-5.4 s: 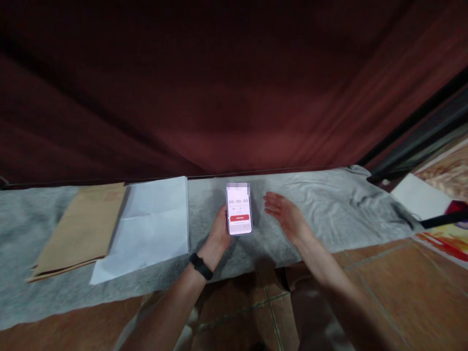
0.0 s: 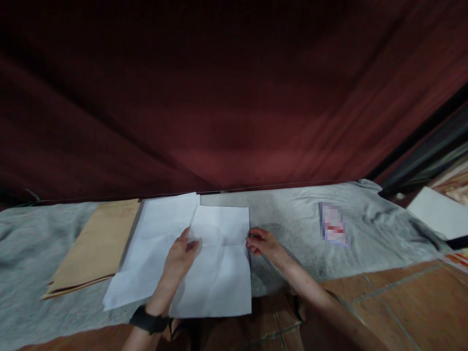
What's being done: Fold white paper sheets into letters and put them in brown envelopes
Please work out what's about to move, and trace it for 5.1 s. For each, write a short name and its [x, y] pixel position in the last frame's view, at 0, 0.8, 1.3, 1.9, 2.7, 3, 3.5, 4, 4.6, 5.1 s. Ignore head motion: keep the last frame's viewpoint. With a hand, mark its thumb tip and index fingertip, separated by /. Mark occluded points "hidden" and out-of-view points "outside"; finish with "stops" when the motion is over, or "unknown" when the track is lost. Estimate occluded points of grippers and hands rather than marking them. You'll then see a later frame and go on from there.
white paper sheet: [217, 252] [232, 241] [240, 248] [240, 246] [241, 246] [242, 247] [244, 241] [242, 236] [242, 230] [242, 225]
left hand: [196, 241]/[189, 230] [213, 237]/[209, 235] [217, 238]/[214, 228] [243, 257]/[237, 235] [235, 307]/[241, 258] [222, 299]/[242, 268] [216, 270]/[221, 273] [222, 244]/[220, 248] [219, 233]/[215, 240] [220, 223]/[216, 225]
right hand: [247, 240]/[247, 237] [259, 230]/[261, 232] [268, 233]/[264, 222] [251, 259]/[245, 241] [282, 311]/[260, 268] [284, 285]/[260, 269] [276, 261]/[274, 270] [270, 239]/[271, 248] [268, 232]/[270, 238] [266, 224]/[270, 228]

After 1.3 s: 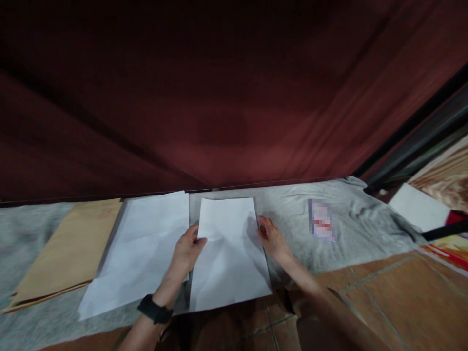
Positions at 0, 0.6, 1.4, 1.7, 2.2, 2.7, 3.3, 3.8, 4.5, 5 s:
white paper sheet: [230, 247] [230, 245] [231, 245] [232, 246] [234, 241] [232, 235] [233, 228] [232, 224] stops
left hand: [206, 238]/[203, 227] [232, 256]/[227, 234] [224, 307]/[231, 257] [210, 300]/[232, 268] [204, 271]/[209, 273] [211, 244]/[209, 248] [208, 233]/[204, 240] [209, 222]/[205, 224] [211, 219]/[205, 220] [216, 218]/[211, 209]
right hand: [258, 231]/[254, 220] [241, 258]/[235, 240] [271, 308]/[250, 266] [273, 282]/[250, 268] [265, 259]/[263, 268] [261, 237]/[261, 246] [258, 230]/[261, 236] [257, 222]/[260, 226] [257, 216]/[260, 213] [230, 231]/[231, 218]

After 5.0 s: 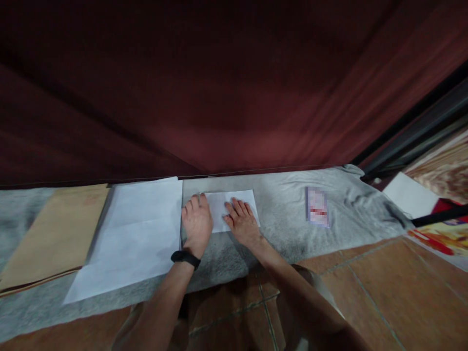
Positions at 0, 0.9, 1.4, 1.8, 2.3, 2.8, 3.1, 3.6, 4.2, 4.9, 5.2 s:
white paper sheet: [227, 211] [228, 209] [226, 210] [228, 210] [228, 209] [233, 208] [233, 230] [234, 232] [236, 227] [233, 221] [233, 218]
left hand: [210, 205]/[205, 196] [217, 216]/[206, 202] [223, 217]/[219, 203] [216, 219]/[205, 205] [218, 218]/[205, 205] [198, 201]/[199, 186] [236, 226]/[242, 215] [238, 225]/[243, 212] [240, 267]/[248, 240] [220, 239]/[220, 243] [216, 229]/[214, 236]
right hand: [225, 218]/[227, 205] [258, 208]/[262, 194] [233, 218]/[233, 204] [256, 210]/[258, 202] [249, 209]/[250, 214] [251, 230]/[243, 231] [247, 254]/[235, 247] [248, 262]/[233, 251] [248, 255]/[235, 244] [256, 229]/[258, 239] [253, 221]/[255, 227]

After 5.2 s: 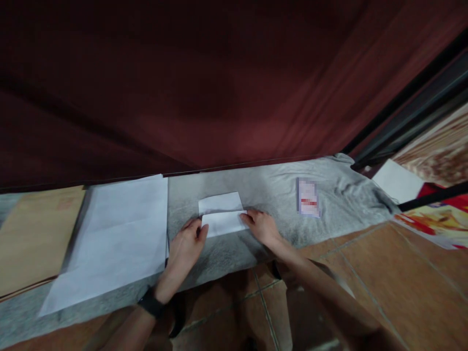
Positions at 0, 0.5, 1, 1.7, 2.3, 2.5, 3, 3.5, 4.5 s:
left hand: [205, 227]/[203, 233] [205, 222]/[202, 226] [204, 222]/[202, 228] [189, 233]/[207, 231] [224, 226]/[216, 205] [232, 229]/[218, 209] [228, 239]/[216, 218] [230, 241]/[219, 218] [231, 233]/[223, 212]
right hand: [243, 216]/[246, 222] [239, 211]/[246, 215] [239, 209]/[242, 211] [221, 231]/[215, 217] [211, 230]/[205, 212] [215, 219]/[209, 206] [233, 201]/[234, 189] [243, 198]/[241, 197] [236, 213]/[234, 198]

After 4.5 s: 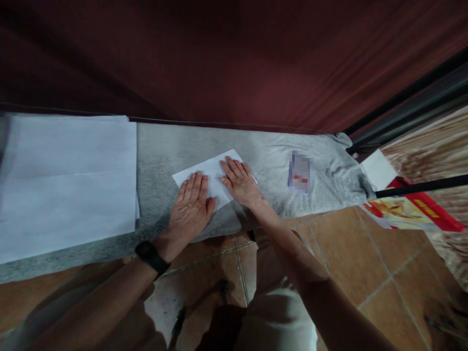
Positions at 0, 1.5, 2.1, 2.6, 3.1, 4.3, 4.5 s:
white paper sheet: [214, 182] [217, 180] [231, 176] [212, 183] stops
left hand: [214, 200]/[207, 177] [210, 199]/[198, 175] [207, 184]/[205, 172] [180, 180]/[184, 163] [216, 190]/[207, 170] [214, 196]/[214, 175] [212, 195]/[210, 174]
right hand: [222, 180]/[222, 163] [248, 169]/[250, 173] [205, 200]/[207, 199] [203, 191]/[206, 173] [213, 189]/[212, 172] [216, 188]/[216, 173] [222, 186]/[223, 170]

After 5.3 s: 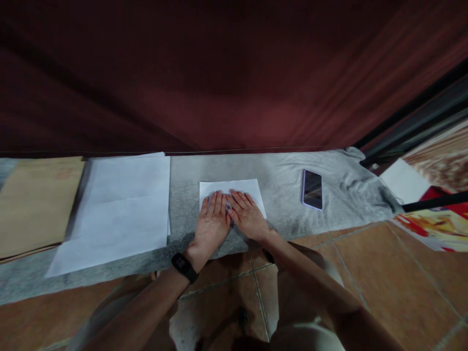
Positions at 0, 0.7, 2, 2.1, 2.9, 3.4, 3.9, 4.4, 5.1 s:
white paper sheet: [232, 202] [232, 202] [230, 201] [231, 202] [232, 199] [268, 169] [229, 207] [230, 210] [231, 198]
left hand: [228, 214]/[226, 197] [228, 214]/[226, 197] [214, 209]/[206, 190] [218, 209]/[212, 189] [228, 211]/[219, 193] [216, 200]/[205, 176] [216, 213]/[224, 200] [213, 234]/[223, 227] [215, 207]/[215, 209]
right hand: [230, 211]/[227, 197] [248, 201]/[249, 186] [257, 196]/[259, 184] [258, 195]/[259, 185] [258, 198]/[259, 204] [292, 179]/[288, 180] [236, 233]/[230, 232] [250, 227]/[242, 228] [251, 201]/[252, 210]

